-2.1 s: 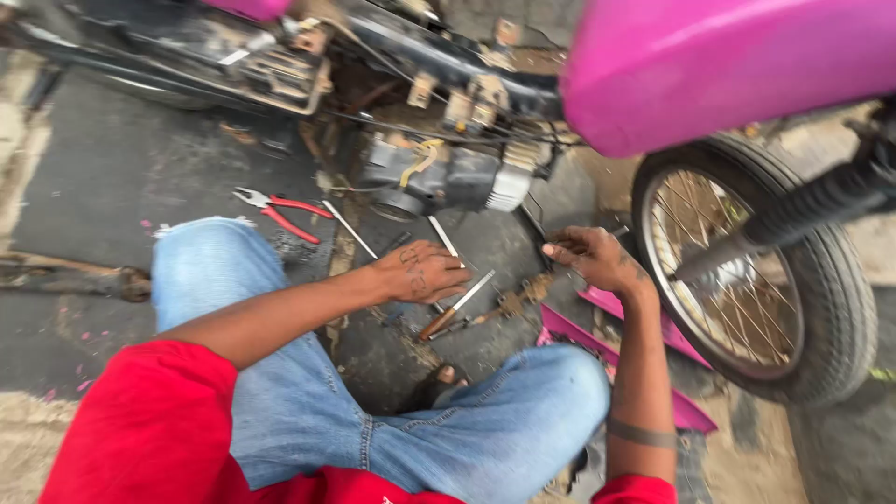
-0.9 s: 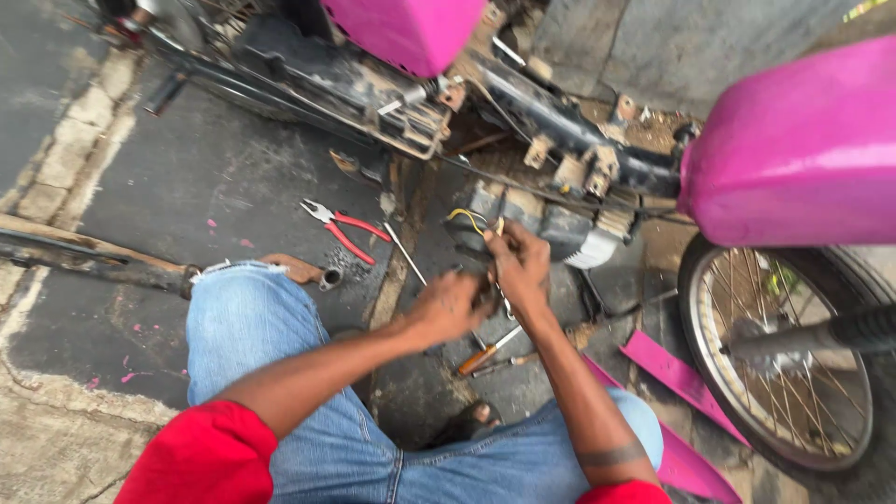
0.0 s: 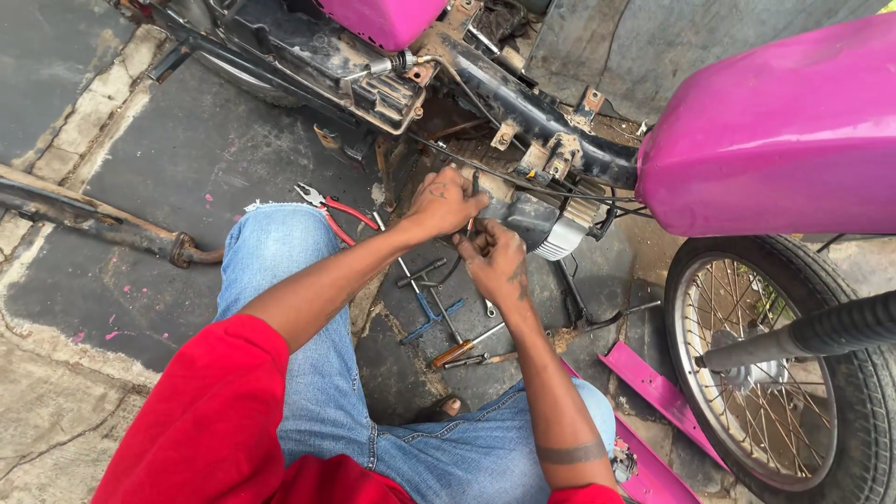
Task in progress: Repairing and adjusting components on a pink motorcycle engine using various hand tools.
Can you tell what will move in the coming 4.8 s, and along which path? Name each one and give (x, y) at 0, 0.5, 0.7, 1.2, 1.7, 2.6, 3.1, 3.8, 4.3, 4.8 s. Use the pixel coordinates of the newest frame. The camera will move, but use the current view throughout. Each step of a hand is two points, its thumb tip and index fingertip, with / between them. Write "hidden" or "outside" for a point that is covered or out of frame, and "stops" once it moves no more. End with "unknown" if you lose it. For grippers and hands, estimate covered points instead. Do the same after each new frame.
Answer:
orange-handled screwdriver: (466, 344) (466, 344) (466, 344) (477, 334) (464, 276) outside outside outside outside outside
left hand: (485, 199)/(460, 208) (500, 207)/(477, 209) (503, 209)/(480, 206) (493, 195)/(472, 209) (495, 187)/(478, 183) (489, 164)/(473, 93) (490, 162)/(480, 92) (492, 158)/(498, 63) (485, 158)/(500, 70) (505, 152)/(502, 73)
right hand: (457, 241)/(468, 235) (489, 310)/(491, 306) (484, 321)/(478, 317) (458, 349)/(463, 350) (466, 315)/(459, 300) (617, 18)/outside (598, 25)/outside (609, 13)/outside (610, 2)/outside (578, 15)/outside

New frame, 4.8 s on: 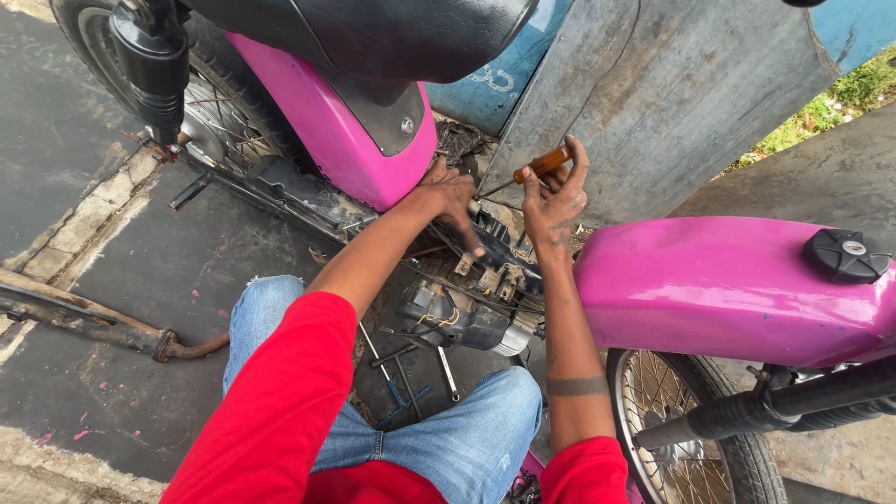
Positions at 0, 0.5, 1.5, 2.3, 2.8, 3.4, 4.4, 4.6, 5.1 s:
orange-handled screwdriver: (524, 172) (516, 173) (504, 167) (500, 160) (504, 136) hidden hidden hidden hidden
left hand: (472, 260)/(470, 191) (489, 253)/(468, 180) (489, 199)/(476, 181) (467, 198)/(452, 208) (513, 161)/(519, 124) (529, 157)/(535, 149) (541, 160)/(542, 151) (539, 160)/(540, 149) (535, 141)/(521, 123)
right hand: (529, 172)/(571, 138) (522, 168)/(560, 133) (526, 123)/(533, 129) (544, 98)/(522, 132) (529, 98)/(506, 108) (502, 73)/(517, 107) (499, 85)/(510, 115) (498, 85)/(510, 113) (481, 96)/(499, 118)

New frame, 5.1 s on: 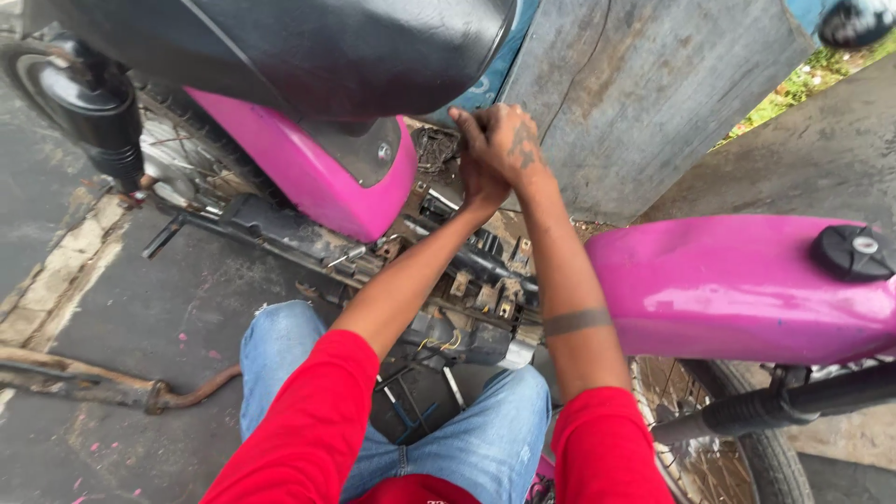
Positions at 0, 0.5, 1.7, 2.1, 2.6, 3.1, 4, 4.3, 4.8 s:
orange-handled screwdriver: hidden (486, 168) (494, 177) (503, 179) (504, 177) (506, 174) (506, 170) (513, 169) (513, 176)
left hand: (518, 146)/(501, 128) (498, 184)/(498, 166) (467, 206)/(462, 199) (463, 210)/(458, 202) (462, 212)/(460, 201) (467, 219)/(461, 201) (464, 212)/(457, 199) (467, 207)/(462, 208) (466, 210)/(463, 201)
right hand: (455, 111)/(477, 130) (479, 104)/(490, 125) (501, 176)/(505, 158) (514, 167)/(523, 158) (512, 161)/(521, 152) (516, 160)/(522, 152) (513, 151)/(522, 142) (513, 146)/(527, 139) (514, 154)/(534, 144)

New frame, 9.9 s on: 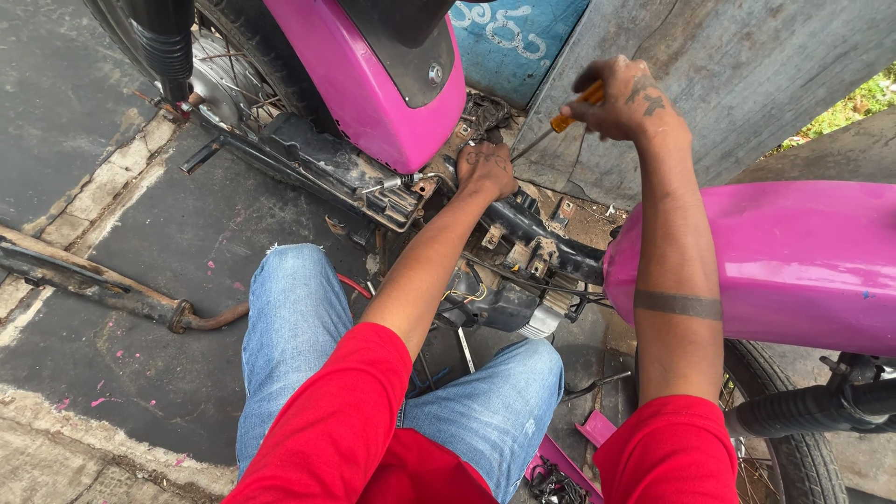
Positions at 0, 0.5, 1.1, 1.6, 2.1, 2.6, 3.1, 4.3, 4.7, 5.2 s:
orange-handled screwdriver: (559, 123) (556, 124) (582, 115) (582, 275) (473, 368) (453, 385) (469, 414) stops
ignition coil with black cable: hidden hidden (521, 170) (508, 139) (541, 133) (529, 156) (530, 160) (562, 186) (562, 179) (556, 92)
left hand: (504, 181)/(497, 163) (504, 183)/(497, 165) (519, 185)/(517, 152) (505, 169)/(511, 154) (552, 149)/(572, 124) (538, 159)/(544, 116) (548, 170)/(547, 120) (554, 208)/(567, 160) (553, 201)/(575, 175) (547, 95)/(593, 95)
right hand: (567, 99)/(578, 95) (568, 107)/(580, 95) (587, 88)/(611, 64) (584, 269)/(594, 279) (476, 385)/(486, 392) (478, 369)/(484, 363) (584, 306)/(569, 301) (644, 327)/(624, 332) (593, 323)/(591, 326) (563, 320)/(574, 321)

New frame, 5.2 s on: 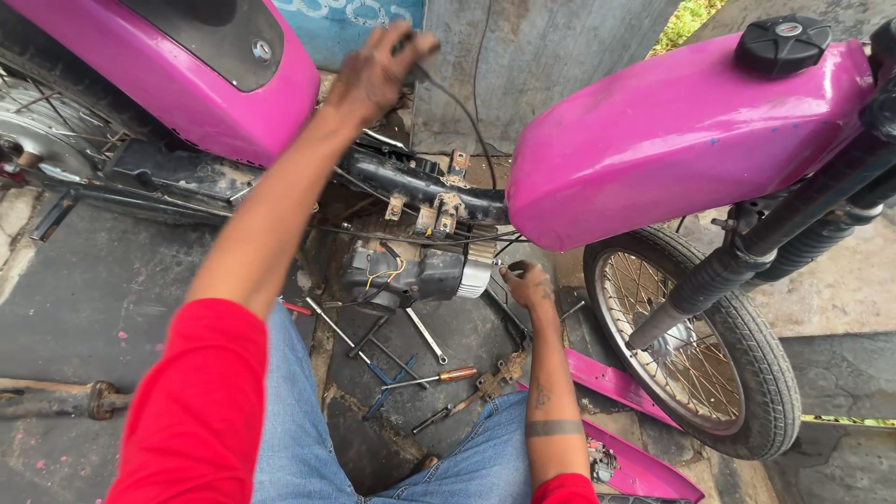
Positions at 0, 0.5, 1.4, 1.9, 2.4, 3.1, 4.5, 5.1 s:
ignition coil with black cable: (413, 59) (405, 148) (414, 127) (405, 104) (390, 87) (335, 89) (412, 226) (416, 234)
left hand: (400, 60)/(436, 47) (402, 161)/(433, 133) (416, 138)/(415, 99) (413, 111)/(403, 93) (395, 102)/(384, 76) (342, 85)/(340, 78) (412, 244)/(422, 238) (410, 249)/(420, 263)
right hand: (501, 269)/(513, 268) (459, 251)/(469, 264) (476, 253)/(481, 266) (506, 233)/(493, 232) (510, 226)/(519, 216) (522, 204)/(516, 187) (427, 253)/(428, 226) (428, 243)/(432, 228)

